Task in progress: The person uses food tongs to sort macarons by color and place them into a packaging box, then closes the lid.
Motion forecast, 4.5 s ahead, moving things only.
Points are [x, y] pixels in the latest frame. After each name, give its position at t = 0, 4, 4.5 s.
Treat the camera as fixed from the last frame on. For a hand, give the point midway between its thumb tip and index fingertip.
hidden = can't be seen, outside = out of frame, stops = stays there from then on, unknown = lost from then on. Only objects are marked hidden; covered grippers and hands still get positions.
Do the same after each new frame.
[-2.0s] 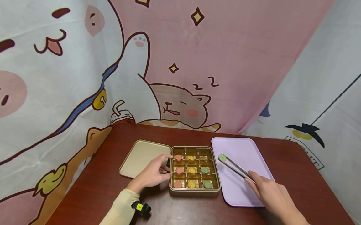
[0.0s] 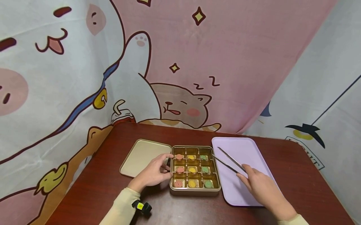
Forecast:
metal food tongs: [243, 171] [302, 195] [301, 193]
right hand: [244, 172] [313, 210] [297, 183]

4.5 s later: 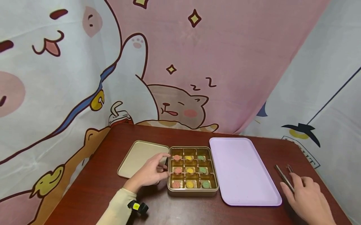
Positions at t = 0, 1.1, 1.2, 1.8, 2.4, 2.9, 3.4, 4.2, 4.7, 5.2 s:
square gold tin lid: [144, 161] [144, 161] [144, 161] [144, 161] [145, 161] [141, 161] [139, 158] [153, 156] [167, 159] [189, 163]
left hand: [173, 165] [140, 154] [138, 153] [134, 153] [135, 153] [131, 153] [128, 151] [139, 146] [151, 150] [173, 154]
right hand: [293, 182] [205, 158] [198, 158] [174, 159] [174, 159] [174, 158] [174, 158] [179, 154] [193, 157] [215, 161]

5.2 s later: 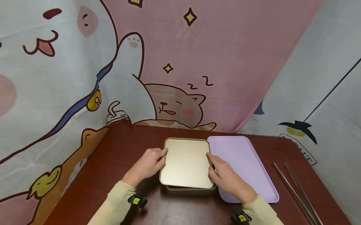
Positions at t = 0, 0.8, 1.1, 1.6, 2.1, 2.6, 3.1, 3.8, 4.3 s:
square gold tin lid: [187, 162] [190, 163] [190, 163] [192, 153] [191, 154] [190, 161] [189, 164] stops
left hand: [170, 153] [173, 154] [172, 157] [171, 158] [174, 146] [172, 150] [172, 154] [173, 156] [173, 156]
right hand: [212, 160] [217, 159] [219, 161] [220, 161] [218, 147] [215, 149] [214, 152] stops

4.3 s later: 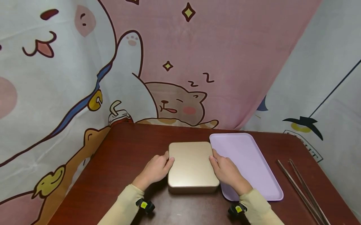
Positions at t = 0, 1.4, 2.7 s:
left hand: [175, 155] [188, 150] [190, 165]
right hand: [216, 153] [202, 150] [204, 165]

